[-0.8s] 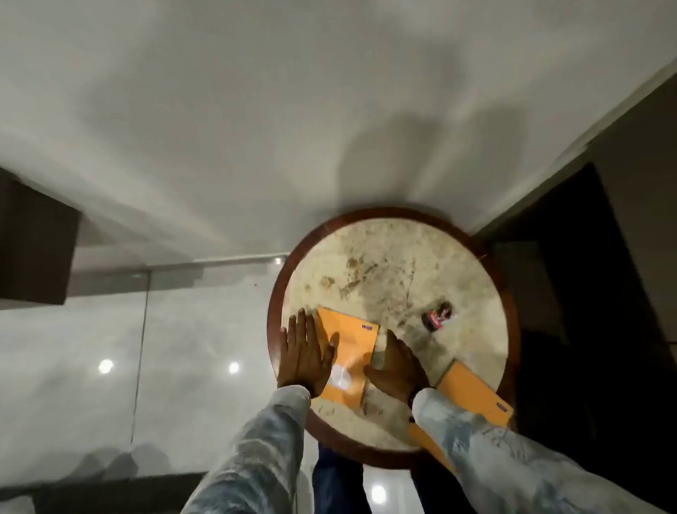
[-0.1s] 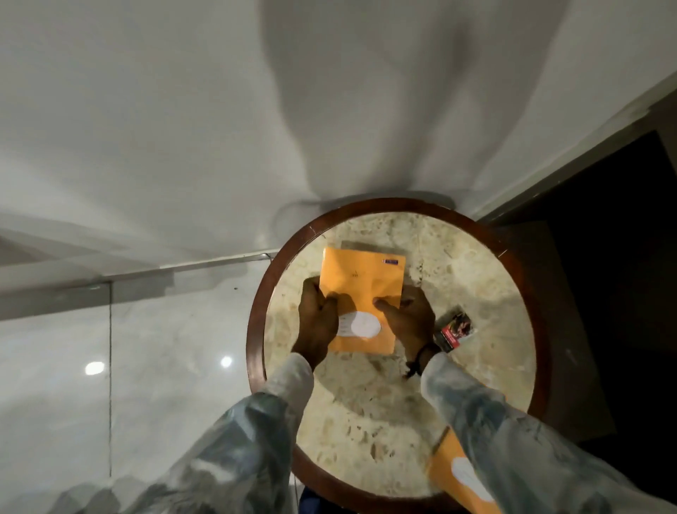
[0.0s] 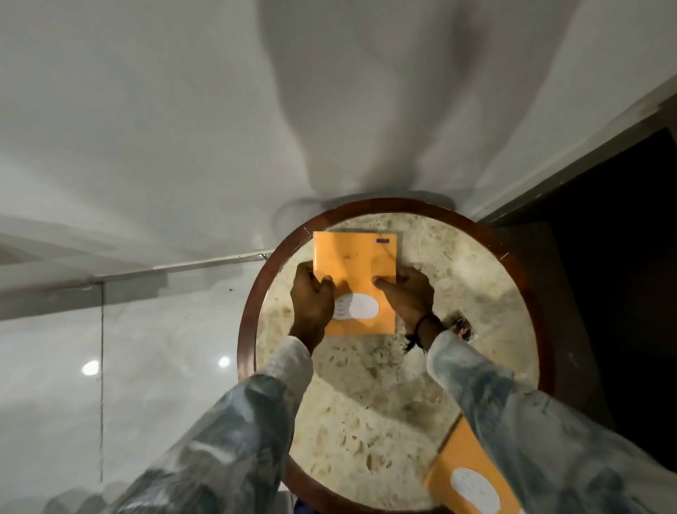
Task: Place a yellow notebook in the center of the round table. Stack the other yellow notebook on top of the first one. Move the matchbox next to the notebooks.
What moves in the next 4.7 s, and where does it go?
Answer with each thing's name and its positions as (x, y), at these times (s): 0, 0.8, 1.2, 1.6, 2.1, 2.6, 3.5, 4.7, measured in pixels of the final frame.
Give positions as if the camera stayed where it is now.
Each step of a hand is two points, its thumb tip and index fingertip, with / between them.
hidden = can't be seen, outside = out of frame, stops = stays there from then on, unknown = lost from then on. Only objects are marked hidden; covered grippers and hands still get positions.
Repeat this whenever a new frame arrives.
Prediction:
yellow notebook with white label: (355, 282) (346, 263) (346, 263) (346, 263) (357, 256) (370, 248) hidden hidden
yellow notebook with white label: (481, 468) (506, 472) (512, 467) (415, 317) (355, 270) (373, 258) (357, 264) (353, 266)
small red and black matchbox: (458, 329) (458, 329) (458, 329) (458, 329) (458, 329) (458, 329) (458, 329) (435, 231)
left hand: (326, 279)/(323, 270) (457, 435)/(447, 415) (466, 448)/(456, 428) (373, 317)/(362, 305) (341, 272)/(313, 259) (340, 271)/(326, 257) (338, 266)/(319, 247) (374, 276)/(348, 246)
right hand: (373, 279)/(382, 281) (510, 449)/(544, 455) (520, 474)/(530, 480) (435, 322)/(443, 319) (369, 265)/(382, 270) (385, 262)/(403, 243) (405, 260)/(422, 253) (430, 244)/(439, 226)

